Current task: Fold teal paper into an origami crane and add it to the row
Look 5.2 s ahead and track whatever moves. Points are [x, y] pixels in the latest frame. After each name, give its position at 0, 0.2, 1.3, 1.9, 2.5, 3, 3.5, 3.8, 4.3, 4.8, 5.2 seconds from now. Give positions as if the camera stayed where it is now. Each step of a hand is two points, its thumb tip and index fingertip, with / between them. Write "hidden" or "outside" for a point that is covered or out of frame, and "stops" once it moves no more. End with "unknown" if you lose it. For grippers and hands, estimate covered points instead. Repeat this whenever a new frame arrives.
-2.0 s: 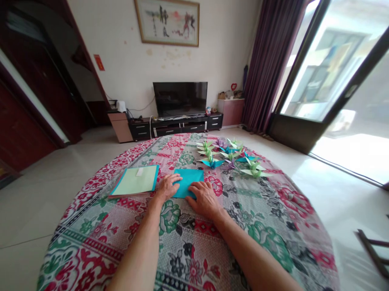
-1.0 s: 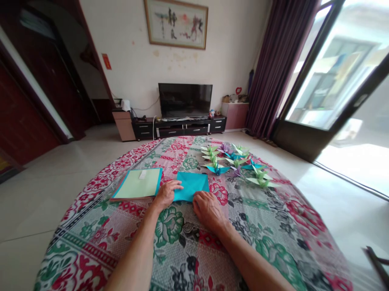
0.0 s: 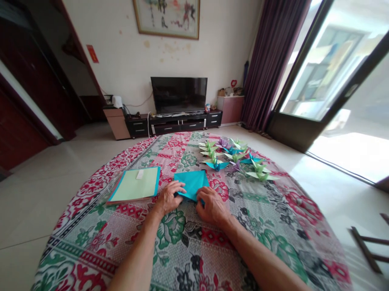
left hand: [178, 196]/[186, 194] [182, 191]/[184, 189] [182, 183]/[184, 182] [186, 188]/[185, 182] [188, 186]/[186, 179] [190, 187]/[187, 179] [191, 185]/[188, 178] [190, 184]/[187, 179] [185, 180]/[186, 175] [188, 184]/[189, 180] [190, 187]/[190, 184]

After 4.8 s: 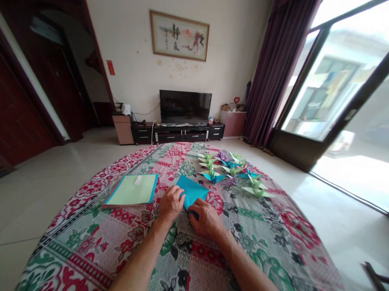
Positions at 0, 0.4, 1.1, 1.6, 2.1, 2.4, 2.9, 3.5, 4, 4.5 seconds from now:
right hand: [192, 215]/[188, 213] [196, 211]/[194, 217] [196, 212]/[187, 212] [198, 214]/[186, 210] [196, 215]/[186, 213] [196, 215]/[186, 213] [195, 216]/[185, 208] [193, 217]/[183, 211] [192, 217]/[183, 215] [186, 205]/[184, 207]

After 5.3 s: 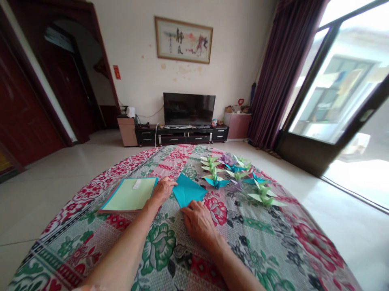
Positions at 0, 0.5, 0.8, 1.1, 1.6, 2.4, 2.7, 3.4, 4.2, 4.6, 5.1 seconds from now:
teal origami paper sheet: [188, 191] [188, 190] [188, 189] [188, 188] [188, 190] [191, 195] [193, 199] [194, 204] [195, 198] stops
left hand: [174, 185]/[178, 184] [176, 188]/[179, 185] [179, 198]/[181, 192] [177, 198]/[180, 192] [178, 197]/[181, 192] [180, 200]/[181, 196] [180, 202]/[186, 200] [181, 200]/[187, 199] [187, 200]/[190, 203] [190, 205]/[191, 198] [190, 206]/[195, 202]
right hand: [186, 214]/[184, 216] [185, 214]/[183, 215] [185, 216]/[181, 211] [183, 212]/[179, 205] [183, 217]/[181, 217] [184, 223]/[186, 216] [183, 230]/[184, 220] [211, 225]/[198, 218] [203, 198]/[200, 198] [202, 197]/[202, 191] [202, 200]/[201, 203]

